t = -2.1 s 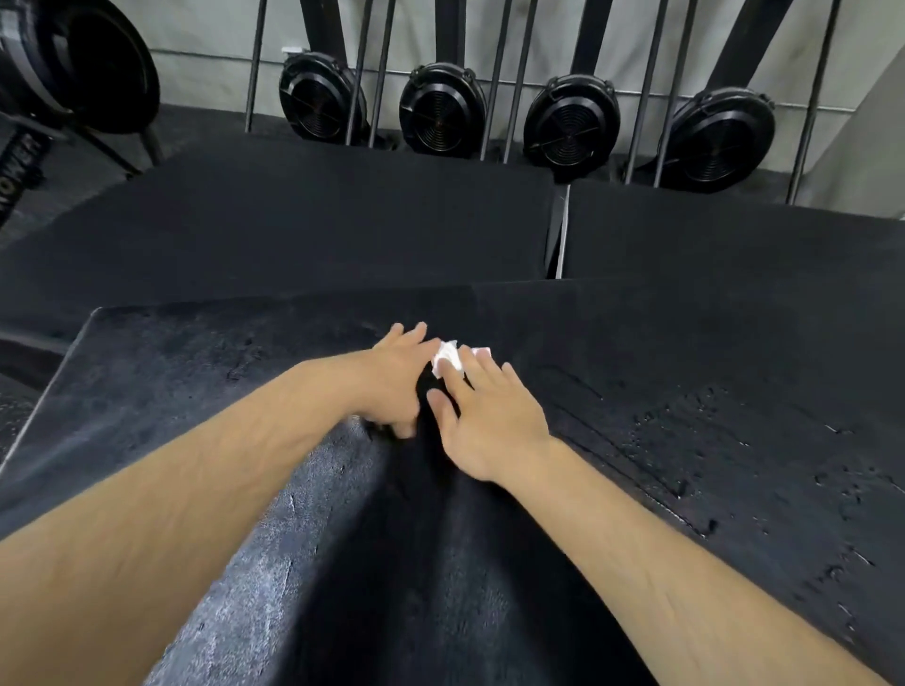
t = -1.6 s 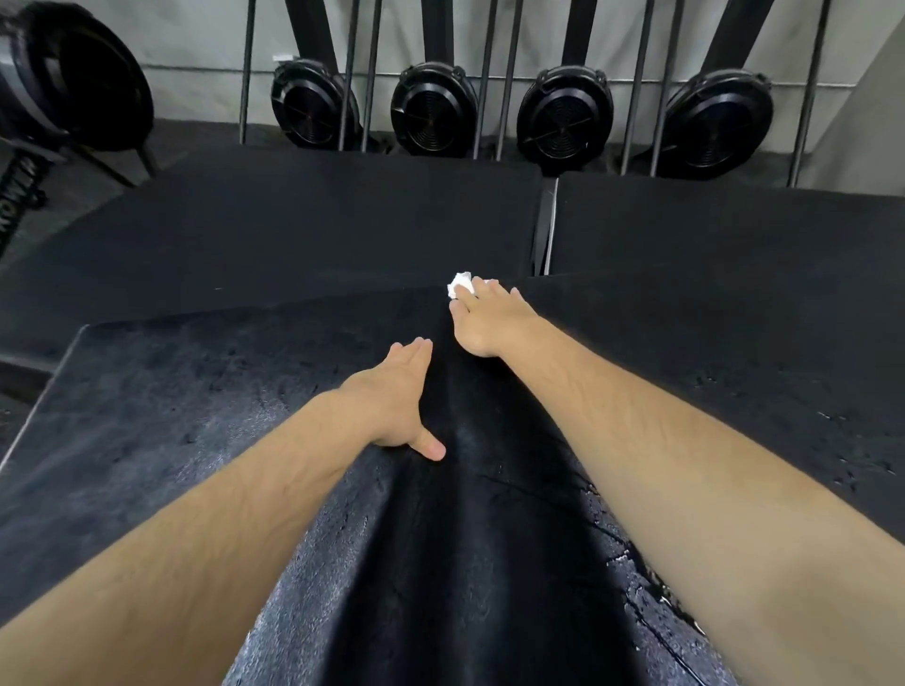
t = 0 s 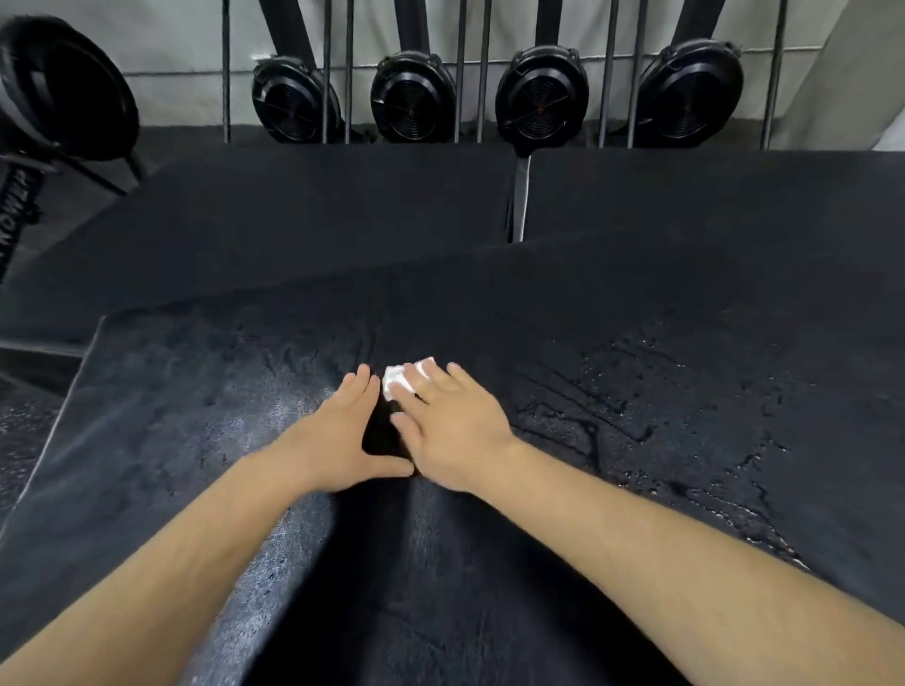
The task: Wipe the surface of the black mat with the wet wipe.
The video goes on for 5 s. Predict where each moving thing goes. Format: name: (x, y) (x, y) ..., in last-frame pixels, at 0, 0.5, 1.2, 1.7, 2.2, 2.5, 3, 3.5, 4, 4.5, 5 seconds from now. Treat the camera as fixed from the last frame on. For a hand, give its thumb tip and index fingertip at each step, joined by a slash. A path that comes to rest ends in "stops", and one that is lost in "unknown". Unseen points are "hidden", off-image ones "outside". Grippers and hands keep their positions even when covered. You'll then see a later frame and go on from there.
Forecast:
white wet wipe: (402, 378) (449, 371) (459, 364) (420, 459) (473, 440) (472, 465) (444, 542) (518, 506) (453, 651) outside outside
left hand: (415, 464)/(378, 364) (416, 461)/(377, 367) (418, 528)/(396, 396) (424, 531)/(410, 418) (440, 539)/(434, 448) (439, 545)/(437, 476) (441, 560)/(433, 481) (427, 569)/(434, 495) (427, 600)/(448, 530) (416, 611)/(458, 570) (420, 591)/(464, 581)
right hand: (401, 414)/(395, 381) (466, 400)/(453, 375) (467, 397)/(462, 360) (431, 506)/(420, 476) (487, 463)/(470, 429) (482, 483)/(467, 455) (454, 580)/(435, 555) (538, 535)/(525, 510) outside/(450, 664) outside outside

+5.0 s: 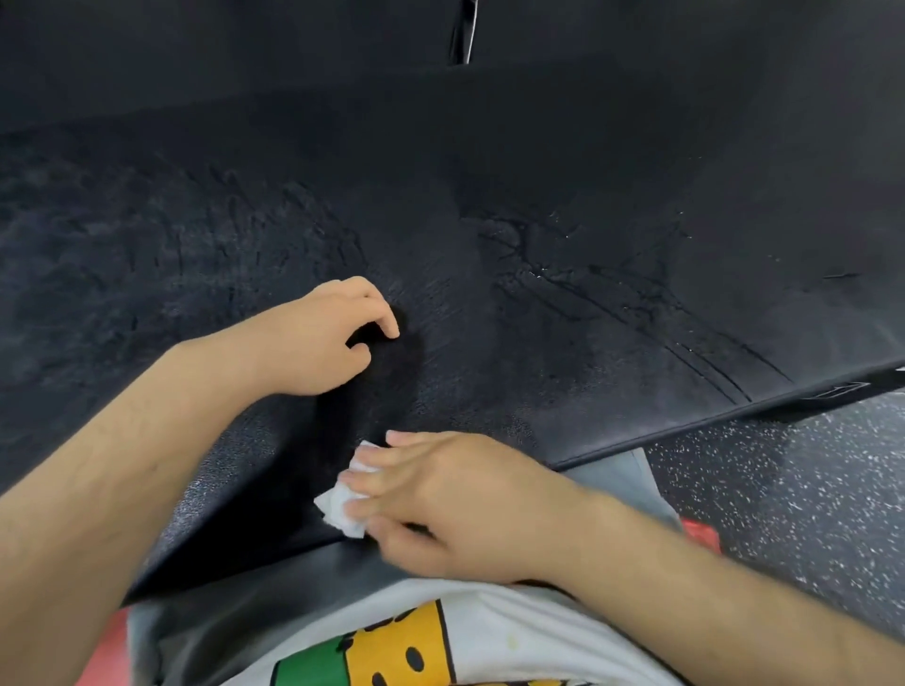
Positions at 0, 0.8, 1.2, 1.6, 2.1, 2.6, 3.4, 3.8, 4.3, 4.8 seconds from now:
white wet wipe: (346, 498) (567, 399) (567, 343) (494, 322) (538, 239) (473, 242) (504, 150) (449, 149) (470, 106) (447, 88)
left hand: (360, 347)/(401, 338) (474, 387)/(497, 368) (461, 375)/(481, 356) (472, 339)/(468, 287) (470, 309)/(464, 265) (456, 283)/(455, 249) (479, 244)/(435, 172) (456, 204)/(423, 146) (438, 166)/(411, 125) (433, 174)/(396, 107)
right hand: (380, 514)/(385, 522) (604, 418)/(563, 407) (589, 365)/(568, 362) (511, 348)/(489, 332) (544, 268)/(536, 245) (476, 278)/(462, 253) (505, 172)/(502, 171) (454, 180)/(447, 185) (478, 125)/(472, 134) (462, 106)/(442, 101)

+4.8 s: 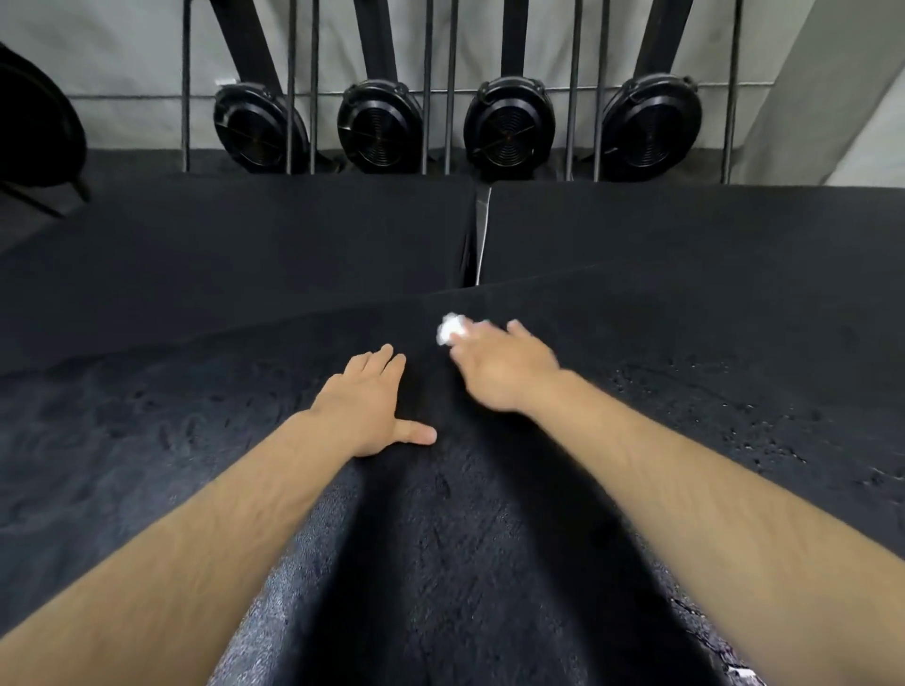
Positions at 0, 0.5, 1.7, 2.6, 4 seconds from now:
white wet wipe: (452, 330) (399, 311) (454, 409) (601, 496) (450, 347)
left hand: (435, 433)/(397, 348) (438, 431)/(401, 348) (431, 424)/(411, 370) (523, 644)/(511, 593) (493, 512)/(456, 413)
right hand: (469, 350)/(448, 338) (415, 340)/(407, 338) (469, 435)/(450, 407) (634, 531)/(615, 512) (481, 367)/(457, 351)

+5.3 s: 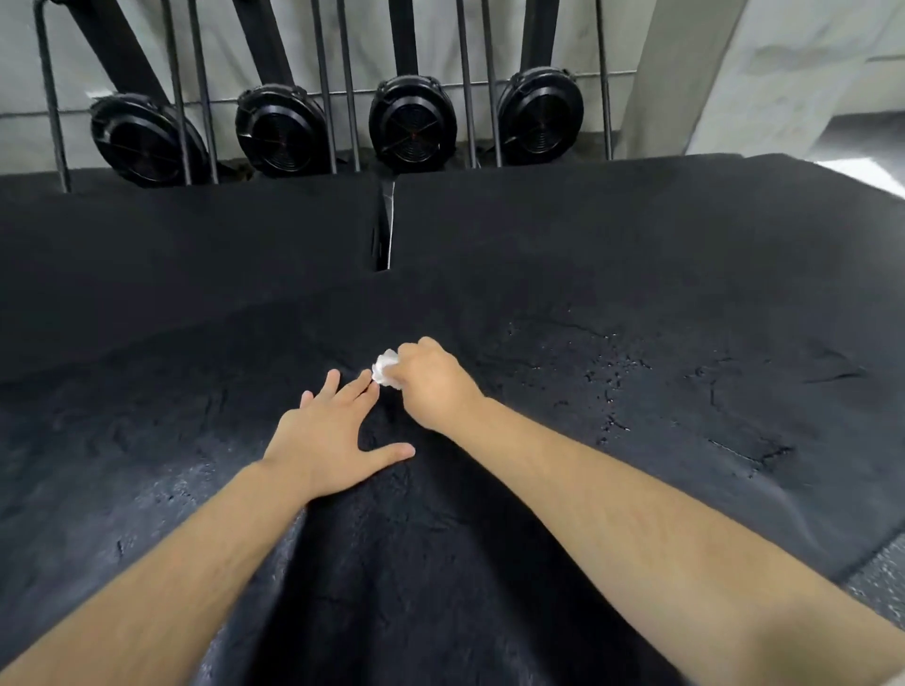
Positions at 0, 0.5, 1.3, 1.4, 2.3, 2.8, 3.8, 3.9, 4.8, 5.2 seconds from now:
white wet wipe: (386, 368) (456, 380) (461, 481) (500, 448) (544, 482) (516, 597) (638, 626) (718, 586) (621, 602) outside
black padded mat: (445, 446) (445, 446) (445, 446) (445, 446) (445, 446) (445, 446) (445, 446) (445, 446) (480, 387) (374, 420)
left hand: (414, 443)/(378, 376) (409, 441)/(371, 381) (426, 476)/(417, 417) (425, 474)/(415, 416) (489, 566)/(477, 489) (485, 571)/(476, 495) (624, 665)/(607, 565) (647, 674)/(628, 574) (579, 638)/(597, 603) outside
right hand: (413, 383)/(398, 380) (481, 399)/(445, 388) (482, 484)/(475, 503) (524, 458)/(507, 468) (562, 494)/(542, 497) (546, 624)/(516, 632) (682, 666)/(648, 657) (747, 616)/(717, 600) (642, 633)/(627, 591) outside

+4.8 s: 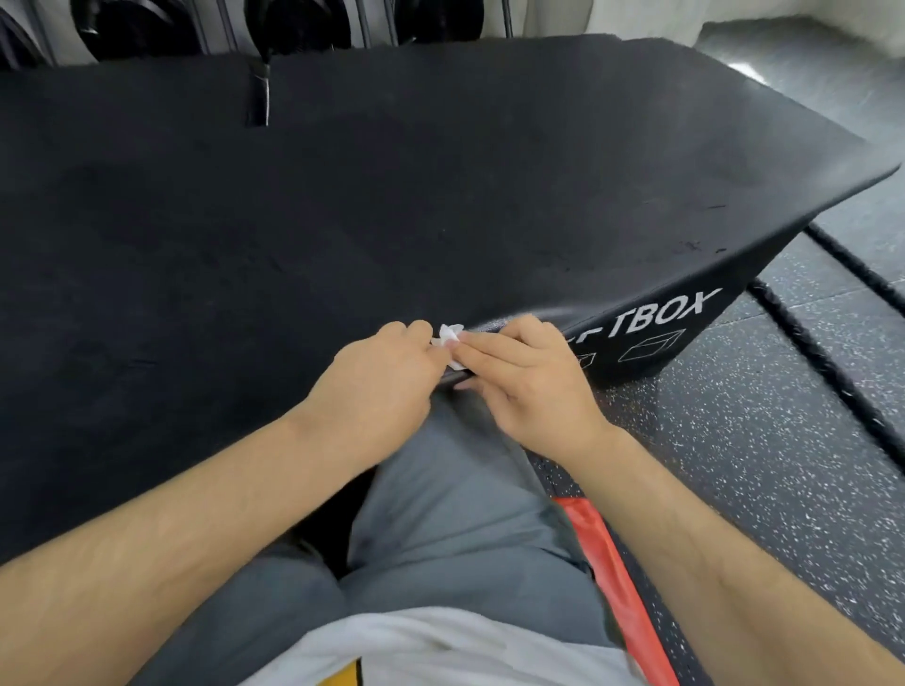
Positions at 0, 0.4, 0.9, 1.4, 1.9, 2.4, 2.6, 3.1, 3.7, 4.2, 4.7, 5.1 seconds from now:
white wet wipe: (451, 341) (222, 432) (281, 498) (281, 448) (273, 412) (232, 410) (239, 366) (181, 384) (219, 356) (235, 306) (207, 276) (194, 302)
black padded mat: (353, 233) (257, 271) (246, 295) (263, 306) stops
left hand: (421, 374)/(436, 350) (179, 507)/(202, 468) (252, 548)/(237, 503) (233, 489)/(229, 498) (212, 432)/(230, 407) (198, 388)/(217, 375) (188, 394)/(207, 370) (162, 389)/(184, 367) (177, 388)/(200, 362) (176, 375)/(202, 352) (175, 330)/(170, 292) (165, 328)/(169, 291)
right hand: (467, 359)/(455, 333) (234, 460)/(233, 441) (303, 486)/(280, 503) (319, 459)/(301, 474) (319, 425)/(296, 432) (284, 438)/(246, 438) (295, 387)/(253, 382) (230, 415)/(199, 419) (196, 409)/(241, 353) (224, 349)/(254, 296) (181, 320)/(223, 272) (190, 341)/(216, 306)

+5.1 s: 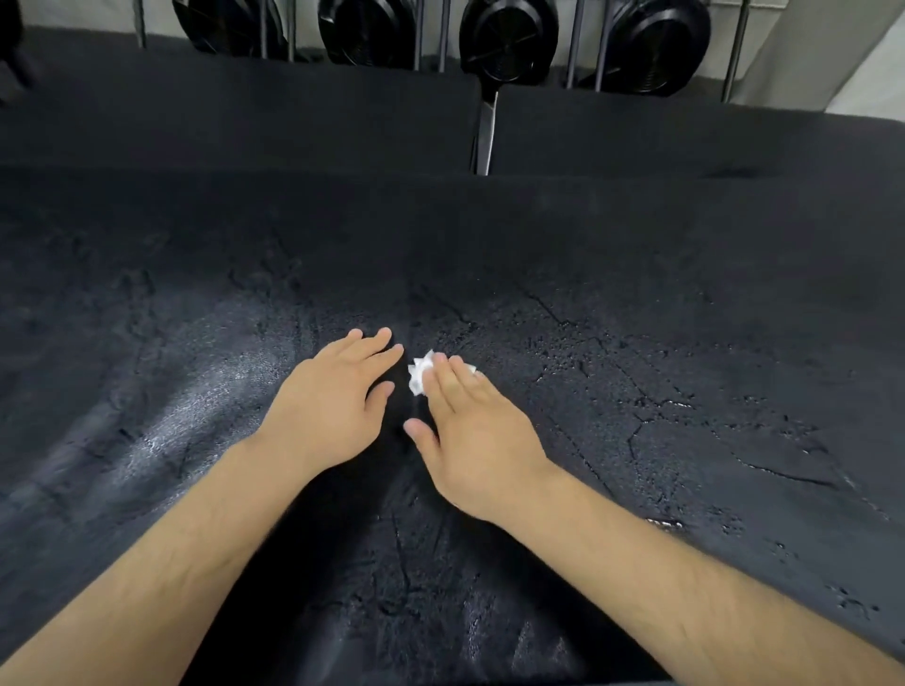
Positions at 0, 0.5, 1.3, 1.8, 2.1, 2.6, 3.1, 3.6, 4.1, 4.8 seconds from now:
white wet wipe: (424, 372) (471, 305) (413, 300) (442, 251) (463, 236) (435, 218) (399, 196) (460, 171) (491, 177) (539, 186)
left hand: (386, 384)/(397, 343) (396, 367)/(399, 341) (405, 358)/(391, 296) (414, 335)/(397, 255) (415, 334)/(398, 253) (413, 310)/(407, 253) (407, 298)/(405, 213) (404, 299)/(419, 219) (464, 298)/(444, 229) (463, 299)/(444, 229)
right hand: (417, 421)/(436, 374) (456, 341)/(478, 302) (419, 327)/(419, 296) (444, 269)/(446, 249) (467, 255)/(469, 233) (450, 237)/(439, 218) (406, 215)/(397, 204) (462, 190)/(458, 179) (504, 193)/(495, 176) (553, 196)/(543, 184)

